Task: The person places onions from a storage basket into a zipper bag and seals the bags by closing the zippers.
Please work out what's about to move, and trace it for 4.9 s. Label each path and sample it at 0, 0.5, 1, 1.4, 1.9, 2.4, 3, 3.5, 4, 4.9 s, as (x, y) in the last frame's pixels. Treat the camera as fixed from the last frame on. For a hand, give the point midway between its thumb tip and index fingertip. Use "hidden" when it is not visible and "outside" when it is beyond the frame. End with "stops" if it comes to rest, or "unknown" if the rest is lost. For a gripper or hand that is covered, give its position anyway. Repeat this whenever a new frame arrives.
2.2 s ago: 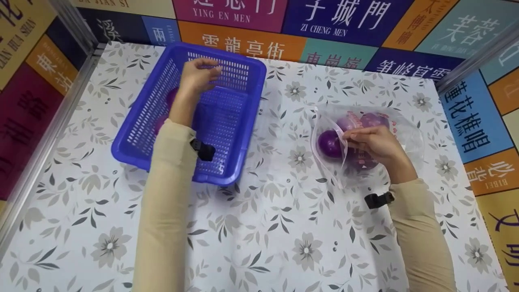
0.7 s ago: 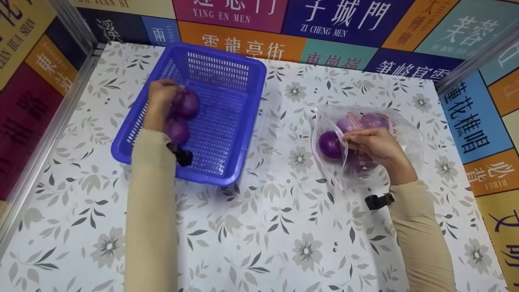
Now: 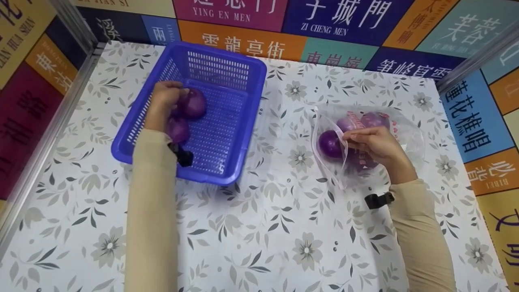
purple onion: (191, 104) (201, 106) (214, 108) (223, 109) (227, 109) stops
left hand: (192, 86) (200, 89) (211, 93) (219, 94) (223, 97) (227, 99) (232, 99) stops

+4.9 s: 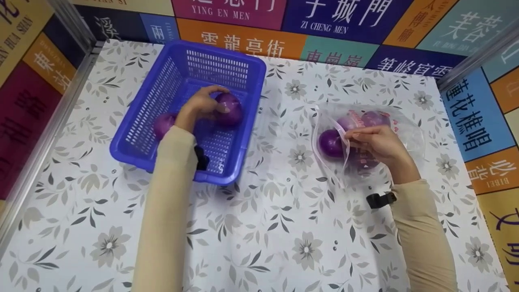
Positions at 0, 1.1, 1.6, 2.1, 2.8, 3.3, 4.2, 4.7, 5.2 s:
purple onion: (227, 109) (236, 86) (248, 86) (265, 89) (294, 106) (302, 117) (312, 129) (313, 129) (315, 134)
left hand: (233, 100) (241, 76) (253, 75) (272, 79) (301, 96) (309, 107) (317, 118) (317, 120) (319, 125)

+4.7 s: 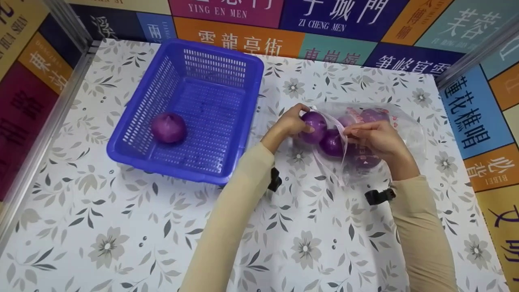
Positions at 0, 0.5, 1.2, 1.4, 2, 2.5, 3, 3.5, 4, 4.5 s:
purple onion: (311, 127) (314, 133) (318, 131) (321, 131) (326, 133) (330, 132) (333, 131) (330, 134) stops
left hand: (316, 118) (317, 124) (318, 123) (320, 123) (322, 126) (324, 126) (324, 128) (321, 127) (319, 123) (322, 104)

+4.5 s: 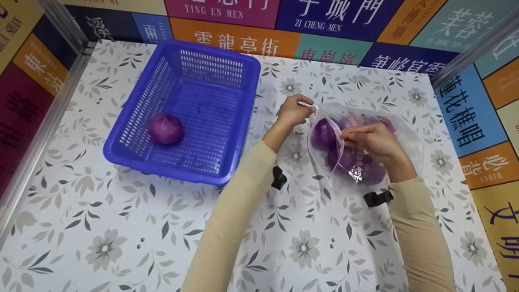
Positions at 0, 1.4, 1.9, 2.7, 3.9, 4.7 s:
purple onion: (166, 129) (166, 129) (166, 129) (166, 129) (181, 125) (174, 126)
left hand: (318, 104) (253, 66) (214, 67) (172, 86) (187, 93) (190, 92)

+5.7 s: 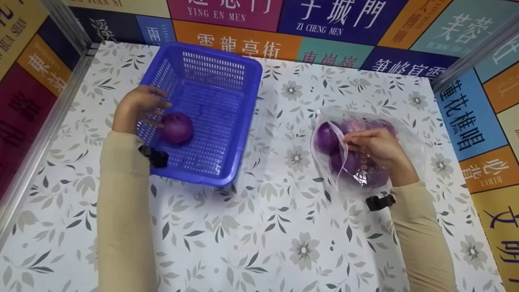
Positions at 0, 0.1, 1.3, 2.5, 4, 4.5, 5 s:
purple onion: (176, 128) (176, 128) (203, 122) (214, 120) (223, 119) (223, 118) (222, 114)
left hand: (174, 98) (176, 100) (199, 97) (212, 105) (229, 108) (229, 107) (227, 103)

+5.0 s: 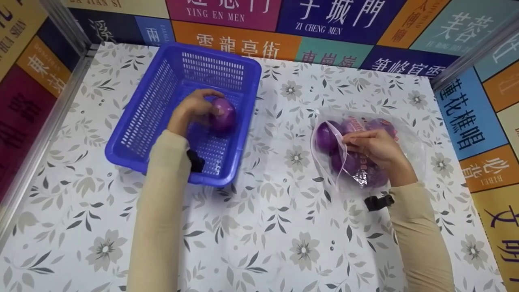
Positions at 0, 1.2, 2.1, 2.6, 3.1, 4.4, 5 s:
purple onion: (221, 114) (223, 95) (253, 92) (273, 100) (291, 114) (316, 143) (320, 148)
left hand: (227, 104) (226, 84) (258, 81) (279, 90) (299, 103) (322, 133) (324, 139)

